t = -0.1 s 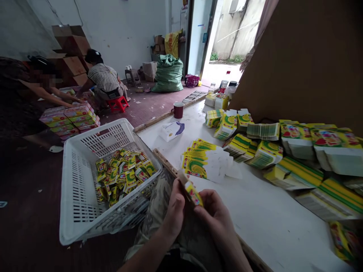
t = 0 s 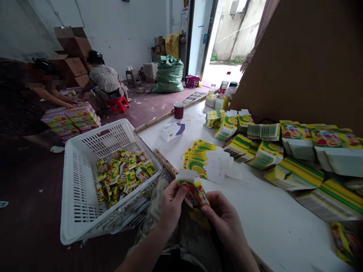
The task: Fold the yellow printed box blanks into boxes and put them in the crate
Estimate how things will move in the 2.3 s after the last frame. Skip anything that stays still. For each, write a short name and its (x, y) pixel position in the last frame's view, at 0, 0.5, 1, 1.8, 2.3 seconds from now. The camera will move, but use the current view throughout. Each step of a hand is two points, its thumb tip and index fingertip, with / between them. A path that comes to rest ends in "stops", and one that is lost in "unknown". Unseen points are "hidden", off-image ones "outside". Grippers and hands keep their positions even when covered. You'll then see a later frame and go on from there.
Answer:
yellow printed box blank: (193, 195) (197, 210) (208, 214) (198, 215) (186, 198)
left hand: (185, 187)/(190, 183) (207, 234)/(201, 194) (205, 234)/(205, 203) (197, 230)/(198, 203) (189, 212)/(184, 186)
right hand: (199, 204)/(201, 203) (206, 214)/(204, 198) (206, 207)/(200, 189) (201, 229)/(194, 212) (195, 208)/(189, 200)

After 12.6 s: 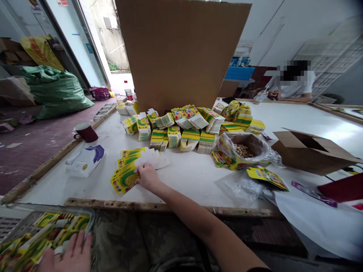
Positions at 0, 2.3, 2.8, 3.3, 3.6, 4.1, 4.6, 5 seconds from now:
yellow printed box blank: (135, 175) (130, 222) (144, 227) (137, 220) (136, 226) (133, 226) (129, 226) (112, 222)
right hand: (135, 180)/(137, 172) (136, 225)/(127, 207) (140, 209)/(126, 209) (140, 223)/(129, 203) (142, 229)/(139, 229) (137, 231)/(136, 229) (140, 229)/(135, 231) (127, 231)/(127, 194)

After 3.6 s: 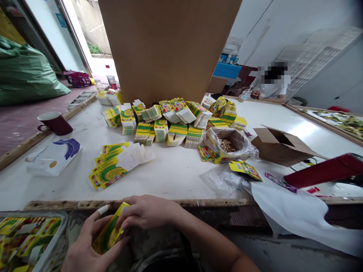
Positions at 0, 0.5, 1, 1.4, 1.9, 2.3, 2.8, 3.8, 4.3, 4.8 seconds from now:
yellow printed box blank: (112, 229) (111, 229) (110, 228) (88, 224) hidden hidden hidden hidden hidden hidden
yellow printed box blank: hidden hidden hidden hidden (118, 170) (74, 233) (96, 218) (133, 209) (113, 217) (119, 221)
left hand: (122, 230)/(105, 210) (122, 232)/(104, 209) (120, 234)/(104, 208) (94, 226)/(69, 211) (67, 226)/(80, 216) (43, 246)/(72, 219) (61, 239)/(85, 216) (134, 243)/(123, 206) (124, 234)/(107, 207) (122, 231)/(112, 209)
right hand: (120, 230)/(117, 231) (114, 234)/(114, 231) (118, 231)/(113, 233) (104, 234)/(105, 194) (121, 175)/(122, 172) (102, 225)/(114, 219) (107, 221)/(112, 216) (133, 203)/(124, 201) (110, 226)/(94, 208) (135, 217)/(122, 208)

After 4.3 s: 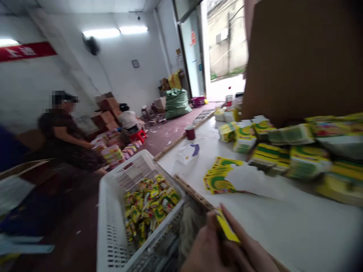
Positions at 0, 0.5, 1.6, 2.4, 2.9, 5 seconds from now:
yellow printed box blank: (227, 228) (232, 239) (228, 236) (211, 219) hidden hidden
yellow printed box blank: hidden hidden hidden hidden (225, 180) (239, 244)
left hand: (234, 258)/(219, 213) (233, 253)/(225, 220) (219, 223)/(208, 208) (197, 211)/(192, 205) (179, 202)/(172, 194) (224, 233)/(233, 222)
right hand: (227, 236)/(217, 207) (253, 255)/(237, 228) (253, 264)/(237, 243) (234, 222)/(235, 198) (227, 189)/(222, 183) outside/(248, 255)

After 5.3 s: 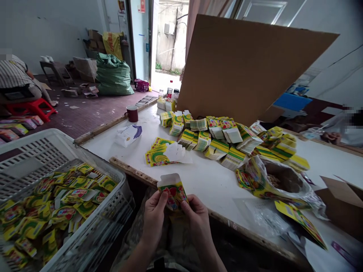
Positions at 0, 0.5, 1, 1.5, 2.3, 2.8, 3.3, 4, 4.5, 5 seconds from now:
yellow printed box blank: (174, 194) (176, 187) (179, 196) (180, 200) (182, 211) (185, 211) (187, 206) (177, 195) (84, 163) hidden
left hand: (168, 192)/(172, 193) (166, 194)/(156, 171) (178, 209)/(172, 183) (180, 219)/(177, 192) (186, 223)/(182, 199) (186, 224)/(187, 197) (181, 217)/(182, 190) (176, 202)/(175, 188) (96, 170)/(110, 168) (142, 175)/(146, 172)
right hand: (182, 200)/(183, 205) (190, 191)/(183, 188) (189, 186)/(182, 179) (188, 196)/(180, 181) (187, 219)/(181, 205) (191, 221)/(183, 213) (190, 217)/(186, 205) (186, 188)/(184, 178) (168, 166)/(168, 156) (165, 162)/(165, 157)

